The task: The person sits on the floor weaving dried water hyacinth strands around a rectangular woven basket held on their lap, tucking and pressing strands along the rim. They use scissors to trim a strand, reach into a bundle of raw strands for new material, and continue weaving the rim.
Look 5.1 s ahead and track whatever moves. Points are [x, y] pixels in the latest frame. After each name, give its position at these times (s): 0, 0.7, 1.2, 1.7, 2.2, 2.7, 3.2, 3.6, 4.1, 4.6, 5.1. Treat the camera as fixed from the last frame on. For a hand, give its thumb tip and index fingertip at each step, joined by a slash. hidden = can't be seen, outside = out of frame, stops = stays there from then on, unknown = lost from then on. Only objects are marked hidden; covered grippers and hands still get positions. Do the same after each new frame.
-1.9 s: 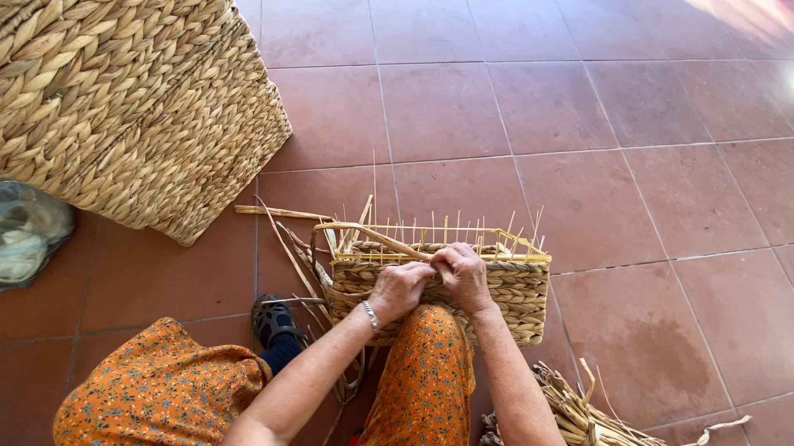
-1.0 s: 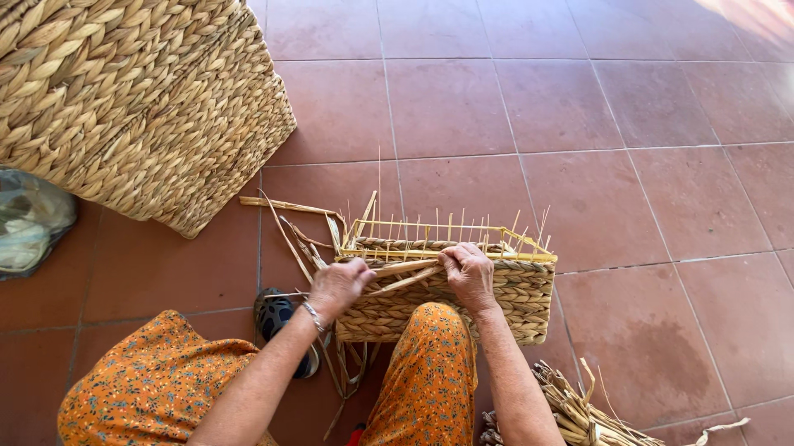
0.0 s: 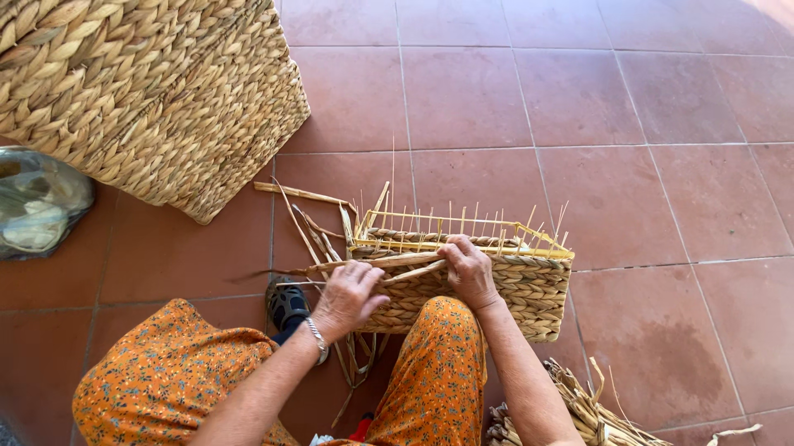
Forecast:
long dark-tipped hyacinth strand: [378, 261] [359, 265] [361, 287] [403, 275] [387, 279] [399, 267] [387, 228] [376, 238] [398, 256] [391, 260] [390, 256]
pale dried hyacinth strand: [409, 274] [378, 209] [382, 235] [408, 245] [372, 261] [401, 255] [355, 260] [345, 274] [404, 271] [404, 271] [391, 262]
left hand: [381, 290]/[372, 276] [424, 252]/[422, 257] [433, 279]/[436, 272] [390, 245]/[392, 246] [323, 265]/[309, 265] [382, 270]/[382, 265] [413, 246]/[412, 252] [426, 266]/[426, 263] [386, 264]/[379, 260] [387, 283]/[377, 270] [379, 267]/[373, 258]
right hand: [445, 253]/[442, 250] [450, 254]/[448, 248] [440, 250]/[439, 245] [436, 251]/[439, 249] [439, 247]/[447, 233] [438, 260]/[431, 245] [441, 252]/[439, 247] [429, 245]/[428, 243] [426, 247]/[432, 248] [433, 244]/[424, 241] [420, 266]/[414, 251]

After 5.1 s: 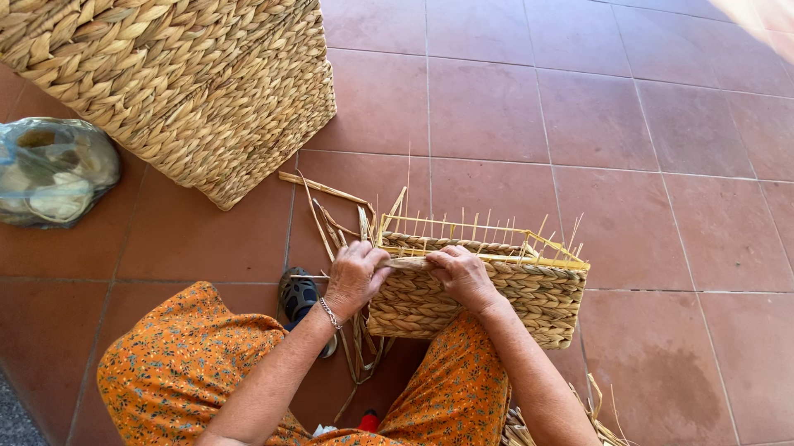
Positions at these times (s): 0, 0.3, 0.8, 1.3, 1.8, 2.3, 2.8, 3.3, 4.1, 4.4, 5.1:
long dark-tipped hyacinth strand: [403, 258] [396, 261] [362, 280] [410, 275] [394, 288] [399, 285] [388, 264] [399, 235] [391, 261] [392, 271] [387, 264]
pale dried hyacinth strand: [403, 264] [393, 252] [397, 250] [405, 258] [393, 274] [352, 272] [306, 278] [328, 272] [393, 282] stops
left hand: [392, 268]/[387, 258] [406, 275]/[410, 267] [424, 255]/[426, 254] [399, 268]/[394, 245] [372, 286]/[374, 281] [382, 300]/[378, 284] [376, 261]/[377, 254] [412, 253]/[412, 251] [379, 265]/[369, 247] [375, 282]/[376, 279] [377, 292]/[366, 274]
right hand: [432, 270]/[427, 255] [437, 255]/[440, 250] [437, 255]/[437, 250] [425, 262]/[423, 259] [427, 253]/[432, 256] [422, 256]/[420, 253] [421, 266]/[420, 256] [430, 257]/[430, 253] [418, 263]/[417, 258] [420, 255]/[425, 257] [422, 252]/[420, 245]

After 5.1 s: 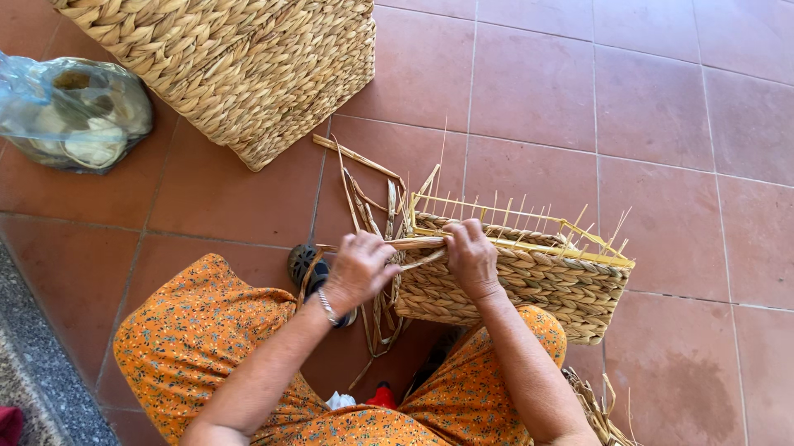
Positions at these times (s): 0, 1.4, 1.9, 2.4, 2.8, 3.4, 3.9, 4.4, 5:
long dark-tipped hyacinth strand: [412, 243] [375, 248] [403, 264] [418, 258] [403, 251] [413, 287] [412, 288] [416, 271] [446, 257]
pale dried hyacinth strand: [419, 261] [403, 213] [417, 239] [417, 243] [404, 245] [346, 262] [350, 265] stops
left hand: [399, 270]/[391, 251] [432, 247]/[434, 244] [407, 238]/[403, 235] [408, 253]/[399, 244] [380, 263]/[373, 256] [396, 250]/[409, 238] [420, 257]/[426, 242] [424, 230]/[433, 229] [414, 225]/[412, 227]
right hand: [449, 234]/[448, 228] [446, 234]/[447, 230] [437, 238]/[439, 234] [438, 233]/[440, 221] [441, 255]/[432, 230] [438, 269]/[440, 257] [434, 269]/[434, 261] [430, 266]/[434, 260] [447, 257]/[458, 253]

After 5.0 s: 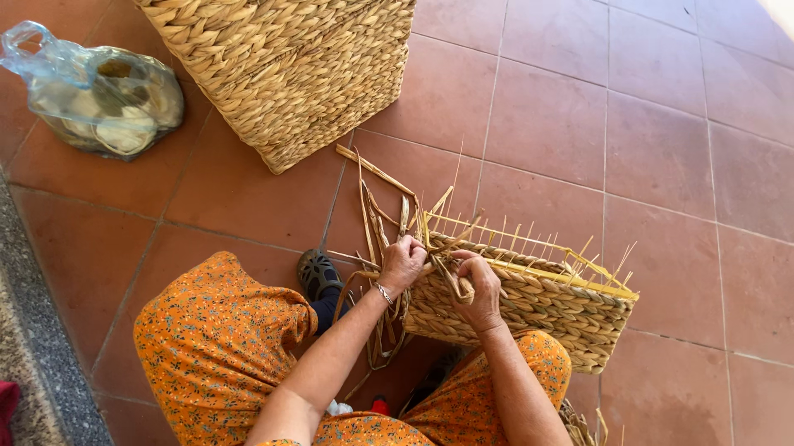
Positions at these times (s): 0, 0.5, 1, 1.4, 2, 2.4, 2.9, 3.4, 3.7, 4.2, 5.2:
small unfinished woven basket: [519, 292] [517, 294] [516, 296] [517, 295] [518, 294] [517, 295] [506, 298] [513, 298] [484, 261] [433, 268] [426, 273]
long dark-tipped hyacinth strand: [452, 278] [415, 249] [386, 246] [384, 244] [414, 250] [416, 258] [398, 266] [395, 263] [461, 266] [478, 332] [473, 336]
pale dried hyacinth strand: [360, 275] [412, 272] [394, 273] [395, 271] [405, 266] [408, 271] [397, 260] [395, 239] [460, 209] [410, 262] [522, 252]
left hand: [423, 243]/[420, 245] [393, 233]/[392, 244] [340, 235]/[334, 235] [336, 224]/[325, 218] [409, 244]/[399, 250] [400, 258]/[401, 248] [393, 264]/[395, 257] [364, 239]/[364, 227] [378, 216]/[360, 185] [370, 279]/[357, 249] [498, 279]/[501, 272]
right hand: [453, 278]/[464, 274] [447, 271]/[456, 277] [431, 268]/[450, 245] [436, 259]/[439, 253] [442, 268]/[448, 246] [441, 264]/[447, 244] [414, 251]/[416, 245] [424, 247]/[426, 241] [539, 252]/[550, 248] [521, 284]/[520, 271] [522, 289]/[523, 283]

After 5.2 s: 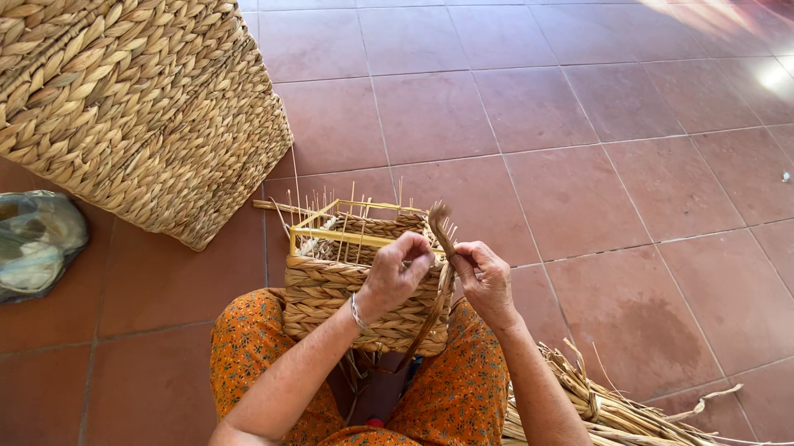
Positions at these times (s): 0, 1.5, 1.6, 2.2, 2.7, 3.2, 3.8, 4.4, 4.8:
long dark-tipped hyacinth strand: [429, 316] [397, 282] [390, 271] [375, 219] [374, 207] [360, 207] [372, 210] [369, 240] [360, 263]
pale dried hyacinth strand: [439, 225] [341, 268] [372, 264] [314, 264] [327, 282] [331, 311] [428, 269] [387, 328] [385, 326]
left hand: [431, 258]/[431, 250] [380, 289]/[376, 286] [358, 281]/[352, 270] [415, 262]/[421, 247] [421, 263]/[422, 263] [418, 267]/[417, 260] [436, 271]/[435, 267] [389, 265]/[392, 266] [280, 277]/[283, 258]
right hand: [453, 257]/[452, 251] [444, 255]/[438, 249] [441, 255]/[435, 249] [444, 259]/[445, 249] [440, 252]/[439, 247] [441, 257]/[438, 251] [447, 251]/[445, 248] [438, 248]/[441, 244] [435, 249]/[448, 228]

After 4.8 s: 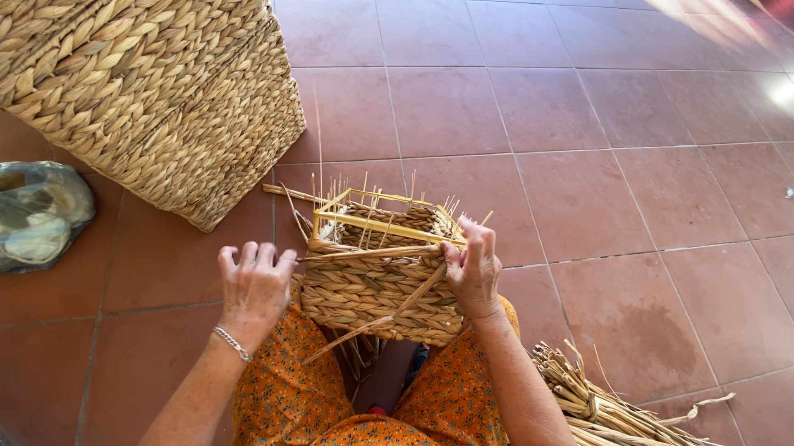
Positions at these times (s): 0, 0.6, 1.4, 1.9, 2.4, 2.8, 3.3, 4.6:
small unfinished woven basket: [385, 270] [391, 270] [386, 270] [384, 280] [383, 280] [384, 278] [382, 278] [399, 279]
long dark-tipped hyacinth strand: [370, 253] [371, 248] [349, 252] [374, 278] [371, 276] [377, 274] [371, 275] [362, 281]
pale dried hyacinth strand: [391, 317] [386, 270] [419, 298] [416, 314] [428, 289] [420, 267] [389, 232] [389, 228]
left hand: [290, 262]/[294, 244] [333, 276]/[328, 270] [434, 279]/[438, 262] [422, 257]/[434, 249] [410, 243]/[407, 246] [389, 213]/[389, 210] [344, 193]/[339, 191] [377, 254]/[382, 248]
right hand: [445, 243]/[460, 223] [444, 275]/[436, 251] [440, 280]/[441, 270] [428, 299]/[435, 296] [456, 301]/[462, 295] [434, 285]/[452, 287] [440, 276]/[450, 266] [405, 253]/[409, 247]

